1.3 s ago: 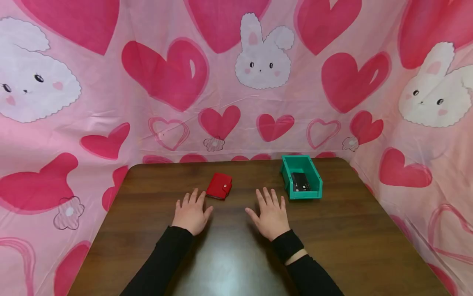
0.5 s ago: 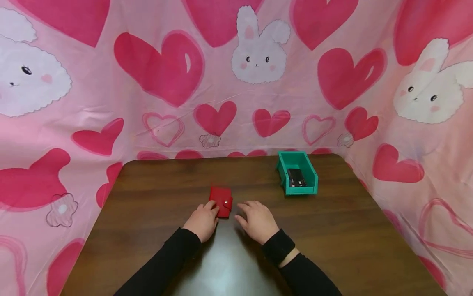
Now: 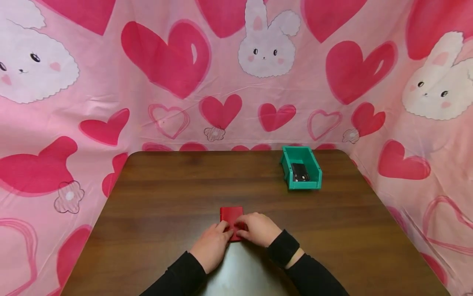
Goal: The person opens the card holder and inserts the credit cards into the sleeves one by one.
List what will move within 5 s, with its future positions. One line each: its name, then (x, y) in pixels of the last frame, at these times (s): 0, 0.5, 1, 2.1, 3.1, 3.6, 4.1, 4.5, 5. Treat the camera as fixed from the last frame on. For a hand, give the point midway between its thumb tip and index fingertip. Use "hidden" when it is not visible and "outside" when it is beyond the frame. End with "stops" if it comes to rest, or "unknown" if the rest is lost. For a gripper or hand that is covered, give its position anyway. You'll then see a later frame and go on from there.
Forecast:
red card holder: (231, 222) (231, 222) (233, 222) (235, 221) (223, 221) (219, 223) stops
left hand: (230, 238) (228, 235) (229, 235) (228, 228) (208, 220) (205, 213) (223, 236) stops
right hand: (231, 231) (232, 225) (236, 221) (240, 218) (223, 221) (214, 234) (231, 223) (275, 180) (274, 186)

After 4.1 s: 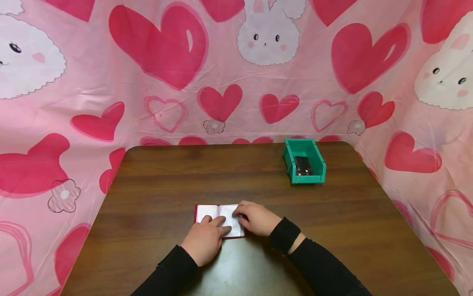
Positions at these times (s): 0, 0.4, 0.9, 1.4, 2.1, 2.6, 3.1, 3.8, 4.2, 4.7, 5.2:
green plastic bin: (305, 161) (305, 161) (297, 165) (284, 169) stops
dark brown credit card: (303, 165) (303, 165) (303, 165) (303, 165) (281, 173) (282, 173) (272, 168) (229, 210) (226, 217) (222, 219) (217, 221)
left hand: (223, 234) (224, 236) (223, 236) (224, 236) (223, 236) (224, 237) (224, 236) (209, 231) (206, 233) (205, 232) (202, 229)
right hand: (232, 221) (277, 175) (276, 182) (273, 182) (280, 175) (282, 171) (276, 168) (228, 202) (225, 209) (221, 211) (218, 216)

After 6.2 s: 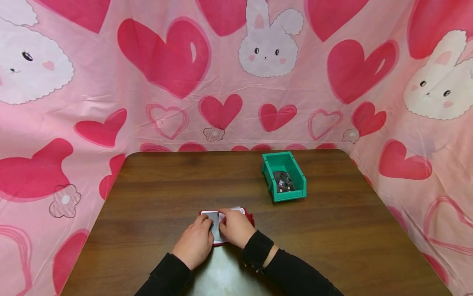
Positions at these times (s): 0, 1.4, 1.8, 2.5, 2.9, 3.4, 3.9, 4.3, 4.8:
dark VIP credit card: (283, 182) (283, 182) (283, 182) (283, 182) (283, 182) (282, 180) (281, 179) (281, 178) (288, 170)
left hand: (208, 229) (208, 232) (201, 227) (220, 238) (222, 239) stops
right hand: (214, 221) (223, 209) (217, 226) (222, 221) (225, 218) (270, 175) (280, 184) (281, 180) (289, 166)

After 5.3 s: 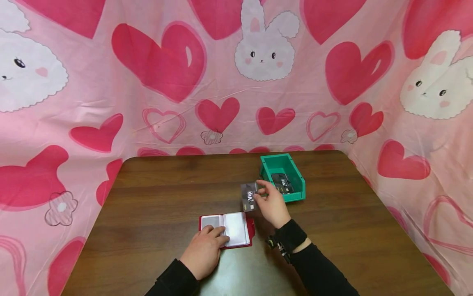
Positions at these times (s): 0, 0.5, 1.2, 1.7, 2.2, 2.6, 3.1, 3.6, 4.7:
dark VIP credit card: (251, 197) (234, 220) (230, 225) (227, 227) (224, 230) (218, 229) (214, 231) stops
left hand: (222, 245) (221, 245) (208, 239) (208, 240) (209, 240) (208, 237) (208, 236) (208, 236) (211, 239)
right hand: (252, 189) (233, 212) (228, 218) (226, 220) (223, 223) (222, 223) (218, 224) (216, 225) (228, 232)

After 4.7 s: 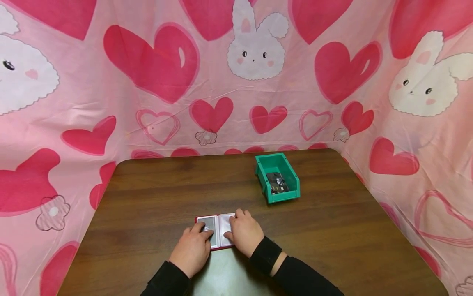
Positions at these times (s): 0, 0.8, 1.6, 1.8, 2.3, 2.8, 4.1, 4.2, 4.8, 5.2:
left hand: (206, 239) (206, 239) (194, 231) (200, 234) (218, 243) (219, 245) stops
right hand: (224, 232) (219, 220) (214, 235) (214, 235) (220, 228) (223, 222) (270, 186) (271, 184) (274, 184) (274, 181)

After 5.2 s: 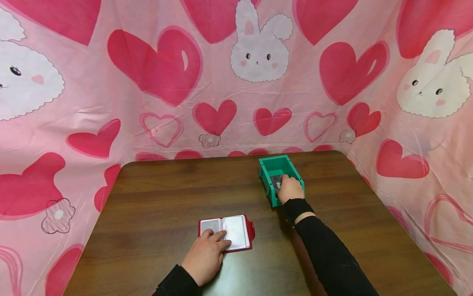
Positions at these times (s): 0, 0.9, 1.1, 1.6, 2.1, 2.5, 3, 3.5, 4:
dark VIP credit card: (279, 183) (268, 181) (246, 200) (232, 226) (229, 229) (226, 231) (222, 233) (214, 234) (211, 235)
left hand: (225, 251) (225, 252) (225, 251) (212, 245) (210, 246) (211, 246) (209, 244) stops
right hand: (278, 184) (272, 174) (249, 194) (231, 218) (229, 223) (226, 225) (223, 228) (217, 229) (214, 230)

